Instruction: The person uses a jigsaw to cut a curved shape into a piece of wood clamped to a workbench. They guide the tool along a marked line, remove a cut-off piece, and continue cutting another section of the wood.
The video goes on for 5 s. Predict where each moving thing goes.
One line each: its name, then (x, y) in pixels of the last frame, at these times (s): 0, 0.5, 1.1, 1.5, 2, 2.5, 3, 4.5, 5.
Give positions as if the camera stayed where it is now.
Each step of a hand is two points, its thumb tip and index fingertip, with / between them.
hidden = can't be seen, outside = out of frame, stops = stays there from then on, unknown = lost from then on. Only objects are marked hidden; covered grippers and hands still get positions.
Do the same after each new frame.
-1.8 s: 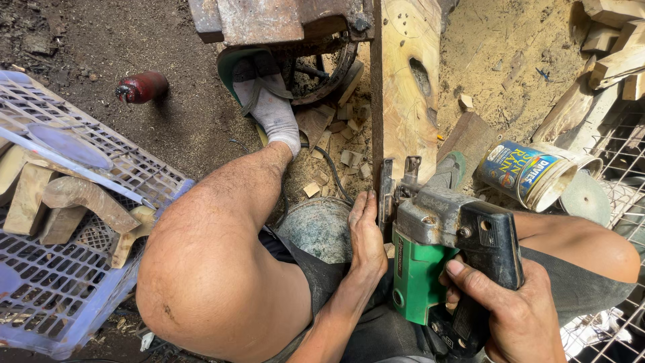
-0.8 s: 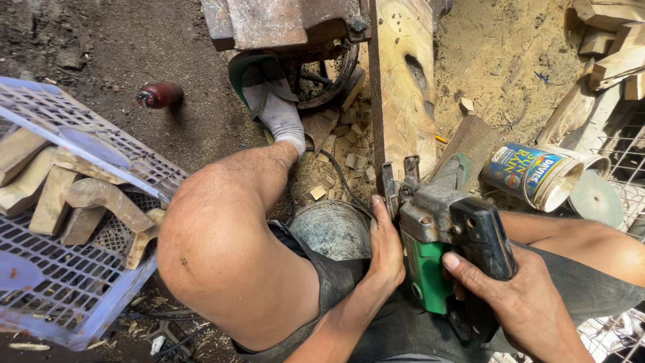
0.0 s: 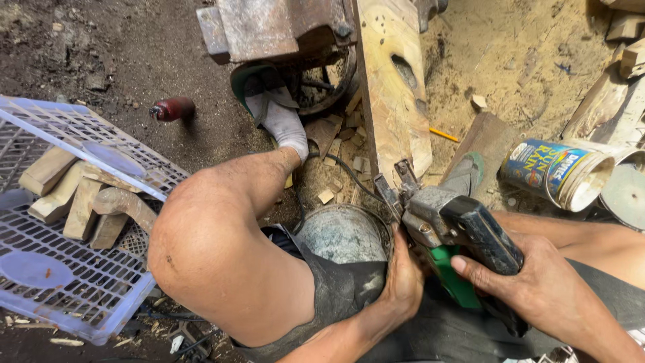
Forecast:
green and black jigsaw: (451, 234) (459, 247) (405, 227) (357, 209) (367, 168) (374, 179) (395, 168) (404, 181) (388, 179)
left hand: (393, 231)/(422, 222) (431, 245)/(444, 257) (432, 263)/(390, 228) (372, 246)/(349, 211) (373, 201)/(349, 174) (397, 222)/(368, 162) (408, 206)/(377, 170) (380, 222)/(414, 164) (367, 223)/(394, 163)
right hand: (458, 268)/(467, 266) (470, 287)/(481, 277) (387, 309)/(374, 245) (488, 185)/(466, 180) (437, 99)/(399, 102) (418, 139)/(390, 168) (424, 143)/(379, 139) (372, 189)/(380, 140) (372, 186)/(378, 143)

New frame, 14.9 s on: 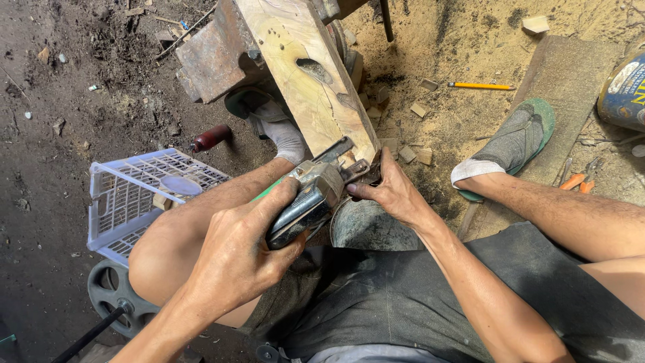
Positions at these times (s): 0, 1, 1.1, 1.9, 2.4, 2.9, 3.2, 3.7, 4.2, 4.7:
green and black jigsaw: (305, 200) (306, 201) (305, 201) (308, 200) (308, 201) (307, 201) (309, 201) (307, 204) (301, 210) (309, 229)
left hand: (300, 238)/(296, 179) (300, 240)/(296, 181) (300, 240)/(296, 183) (305, 237)/(298, 181) (306, 238)/(300, 187) (308, 236)/(299, 187) (308, 237)/(299, 186) (306, 235)/(295, 184) (306, 252)/(292, 199) (312, 274)/(281, 216)
right hand: (348, 191)/(368, 143) (347, 191)/(361, 146) (347, 190)/(361, 147) (348, 190)/(362, 146) (345, 190)/(361, 147) (345, 190)/(360, 148) (346, 190)/(361, 147) (345, 195)/(364, 147) (354, 197)/(384, 162) (317, 279)/(328, 246)

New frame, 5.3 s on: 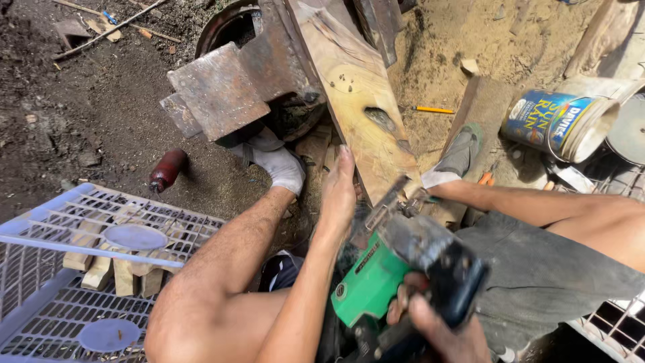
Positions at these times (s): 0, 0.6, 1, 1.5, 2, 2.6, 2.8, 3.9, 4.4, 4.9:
green and black jigsaw: (413, 267) (432, 271) (487, 273) (497, 270) (485, 264) (497, 261) (498, 262) (496, 260) (501, 262) (501, 263)
left hand: (344, 147)/(347, 146) (491, 347)/(435, 259) (486, 306)/(473, 254) (494, 301)/(488, 248) (485, 301)/(474, 244) (494, 294)/(488, 246) (495, 295)/(491, 249) (496, 289)/(485, 247) (504, 290)/(491, 253) (504, 287)/(495, 251)
right hand: (411, 300)/(409, 276) (488, 282)/(429, 281) (499, 143)/(458, 150) (442, 160)/(407, 182) (430, 170)/(416, 197) (438, 167)/(421, 193) stops

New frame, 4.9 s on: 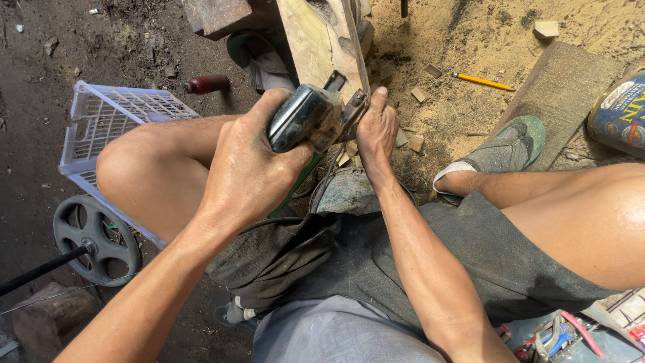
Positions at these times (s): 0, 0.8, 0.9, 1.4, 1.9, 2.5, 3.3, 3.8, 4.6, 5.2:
green and black jigsaw: (305, 119) (306, 116) (307, 116) (306, 114) (306, 115) (306, 114) (298, 111) (282, 116) (310, 153) (317, 143)
left hand: (304, 146)/(301, 105) (306, 145)/(299, 103) (307, 144)/(299, 102) (309, 143)/(297, 97) (310, 140)/(296, 98) (311, 138)/(298, 103) (318, 122)/(291, 107) (248, 103)/(280, 97) (298, 91)/(313, 100) (312, 108)/(311, 103)
right hand: (383, 90)/(367, 124) (381, 91)/(366, 128) (381, 91)/(366, 127) (379, 91)/(362, 128) (378, 91)/(363, 127) (378, 95)/(364, 127) (373, 86)/(358, 124) (296, 157)/(323, 143) (282, 164)/(296, 157) (287, 170)/(296, 160)

